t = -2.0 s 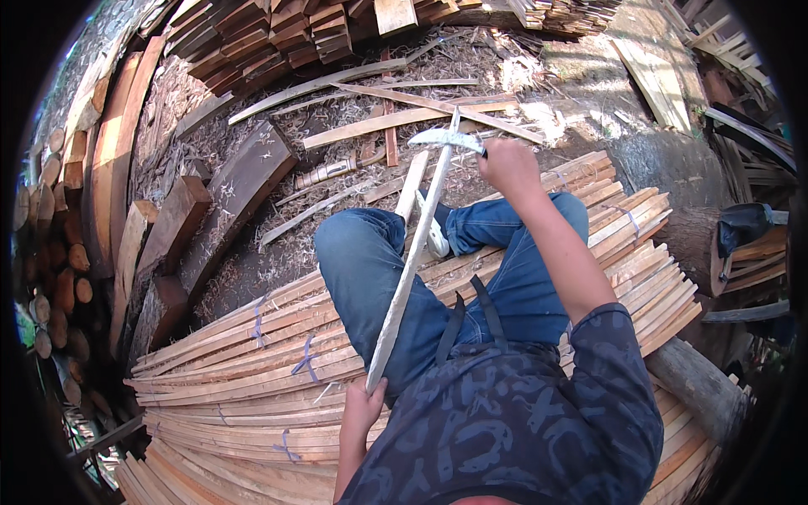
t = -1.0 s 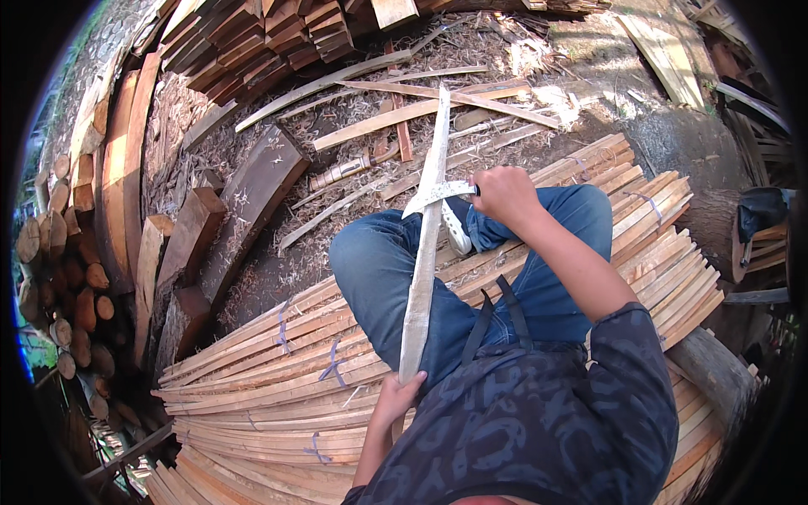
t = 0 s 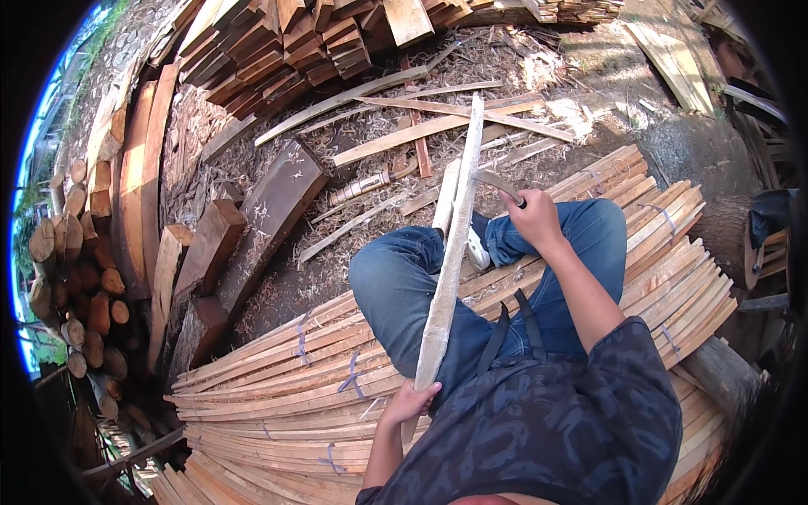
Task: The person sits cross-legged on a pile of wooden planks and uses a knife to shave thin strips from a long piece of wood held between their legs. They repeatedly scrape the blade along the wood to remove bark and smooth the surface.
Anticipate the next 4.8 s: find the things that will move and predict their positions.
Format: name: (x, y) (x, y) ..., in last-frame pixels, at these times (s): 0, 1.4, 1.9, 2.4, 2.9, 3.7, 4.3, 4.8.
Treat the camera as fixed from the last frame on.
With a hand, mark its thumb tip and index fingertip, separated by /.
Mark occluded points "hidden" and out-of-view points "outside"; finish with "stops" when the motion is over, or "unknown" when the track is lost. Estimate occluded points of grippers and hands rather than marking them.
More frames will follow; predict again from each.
long pale carved wooden stick: (458, 236) (454, 239) (444, 238) (429, 245) (438, 238) (445, 238) (480, 270) (479, 258)
curved knife with wooden handle: (504, 186) (485, 204) (510, 141) (453, 152) (463, 143) (539, 223) (534, 210) (509, 233)
right hand: (506, 200)/(514, 201) (504, 196)/(510, 196) (523, 157)/(527, 156) (472, 158)/(480, 155) (484, 149)/(489, 147) (523, 225)/(529, 234) (520, 224)/(529, 238) (528, 233)/(540, 229)

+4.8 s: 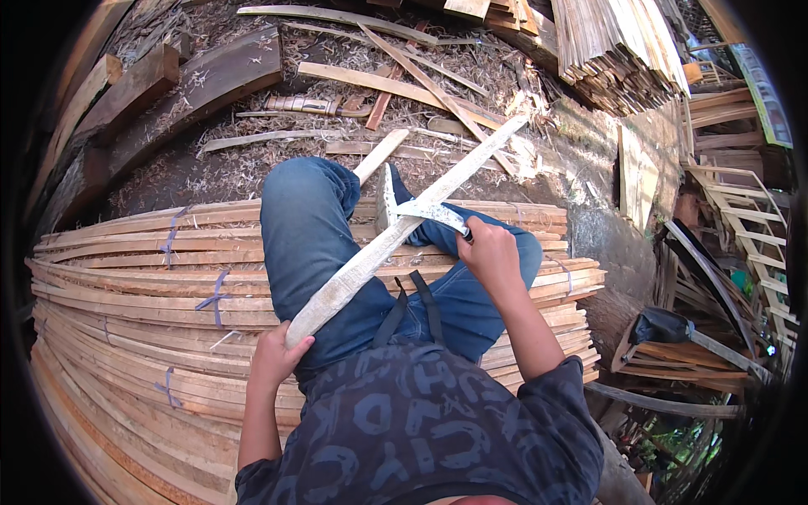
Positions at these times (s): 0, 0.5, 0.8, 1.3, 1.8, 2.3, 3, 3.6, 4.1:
long pale carved wooden stick: (403, 227) (405, 226) (395, 218) (403, 222) (401, 217) (417, 207) (404, 217) (401, 218) (392, 207)
curved knife with wooden handle: (448, 218) (455, 206) (552, 153) (498, 152) (497, 144) (524, 148) (462, 182) (452, 187) (519, 192)
left hand: (313, 339)/(297, 334) (312, 341)/(304, 338) (305, 344)/(300, 342) (310, 338)/(300, 347) (310, 337)/(299, 349) stops
right hand: (466, 228)/(478, 230) (477, 211)/(488, 213) (541, 170)/(546, 183) (502, 174)/(508, 175) (498, 170)/(503, 171) (526, 165)/(528, 176) (479, 189)/(483, 191) (468, 196)/(471, 193) (514, 204)/(515, 210)

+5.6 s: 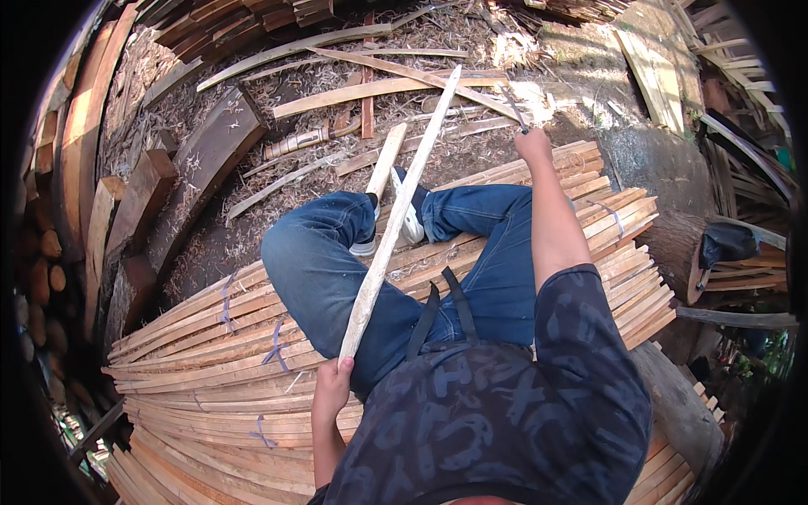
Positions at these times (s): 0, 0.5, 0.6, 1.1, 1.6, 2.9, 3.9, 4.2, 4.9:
long pale carved wooden stick: (399, 211) (423, 204) (415, 209) (396, 222) (381, 239) (393, 235) (399, 231) (390, 231) (397, 233)
curved knife with wooden handle: (518, 114) (574, 202) (679, 338) (650, 343) (610, 348) (425, 229) (428, 214) (409, 237) (442, 177)
left hand: (350, 355)/(347, 376) (364, 344)/(356, 359) (368, 344)/(360, 357) (366, 344)/(359, 359) (363, 364)/(362, 377) (364, 349)/(363, 378) stops
right hand: (517, 134)/(522, 141) (536, 191)/(523, 221) (644, 318)/(604, 330) unknown

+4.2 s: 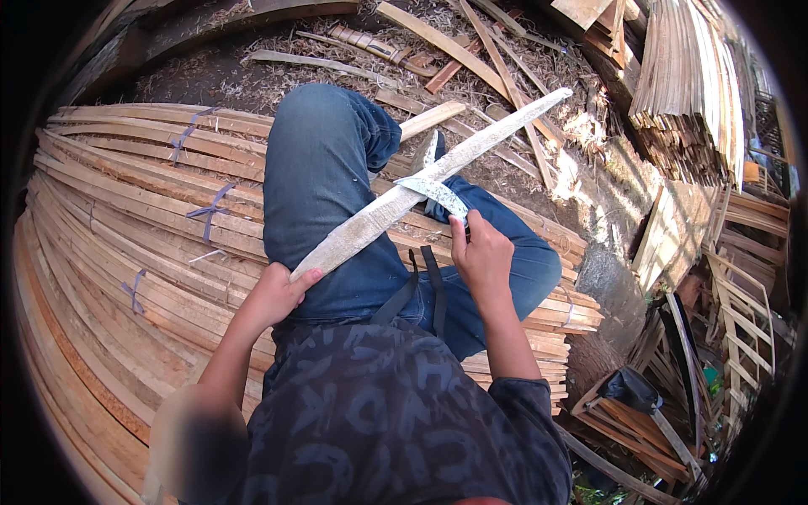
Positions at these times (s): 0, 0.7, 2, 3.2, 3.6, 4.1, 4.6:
curved knife with wooden handle: (446, 198) (509, 175) (439, 192) (545, 176) (467, 187) (465, 186) (455, 175)
right hand: (452, 220)/(469, 231) (511, 197)/(516, 213) (443, 211)/(462, 220) (544, 196)/(544, 215) (468, 199)/(495, 211) (464, 201)/(485, 214) (454, 193)/(482, 205)

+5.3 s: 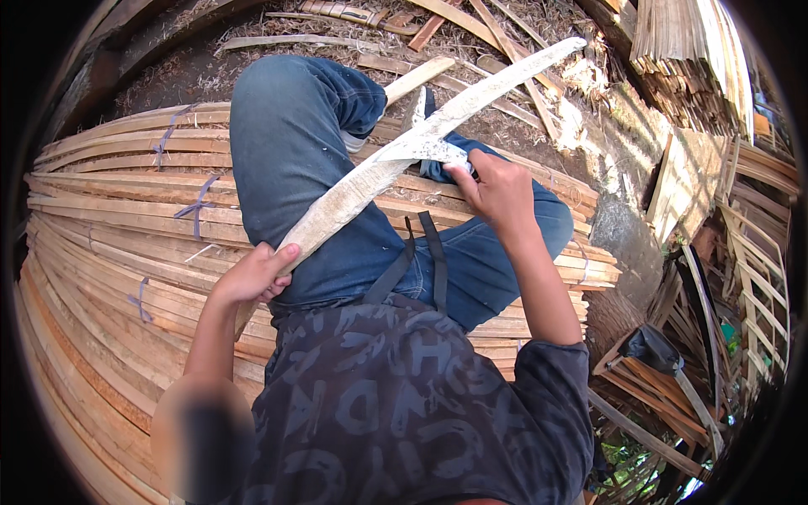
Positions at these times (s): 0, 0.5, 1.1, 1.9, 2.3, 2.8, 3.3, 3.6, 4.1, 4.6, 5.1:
long pale carved wooden stick: (419, 138) (408, 133) (413, 126) (406, 125) (406, 124) (404, 128) (402, 127) (412, 122) (416, 126) (406, 127) (413, 125)
curved knife with wooden handle: (442, 151) (406, 157) (391, 178) (446, 119) (449, 114) (445, 114) (426, 128) (453, 101) (382, 191) (468, 113) (431, 145)
right hand: (454, 157)/(485, 167) (416, 171)/(451, 175) (400, 188)/(429, 189) (445, 135)/(472, 150) (454, 130)/(469, 150) (432, 146)/(462, 153) (422, 146)/(448, 154) (439, 127)/(454, 146) (392, 191)/(424, 185) (468, 126)/(454, 171) (428, 160)/(460, 167)

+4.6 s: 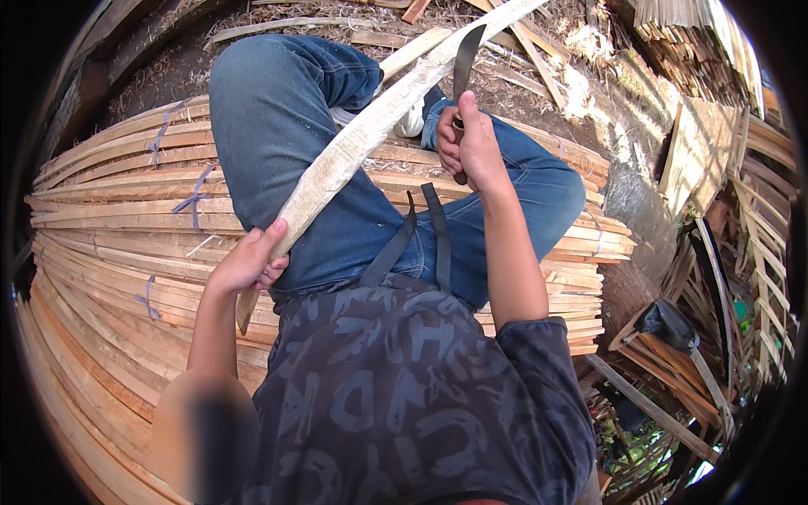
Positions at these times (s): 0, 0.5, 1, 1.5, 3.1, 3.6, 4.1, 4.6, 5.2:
long pale carved wooden stick: (398, 98) (406, 96) (400, 98) (422, 106) (403, 151) (409, 71) (378, 77) (376, 81) (380, 84)
curved knife with wooden handle: (462, 78) (426, 115) (521, 36) (422, 129) (448, 146) (446, 86) (364, 126) (385, 100) (365, 123)
left hand: (284, 215)/(269, 263) (286, 216)/(274, 260) (286, 216)/(270, 264) (285, 239)/(271, 277) unknown
right hand: (463, 92)/(452, 141) (423, 130)/(459, 136) (488, 69)/(505, 87) (403, 125)/(393, 139) (423, 136)/(416, 145) (451, 66)/(415, 82) (376, 148)/(401, 165) (393, 113)/(420, 119) (377, 132)/(404, 143)

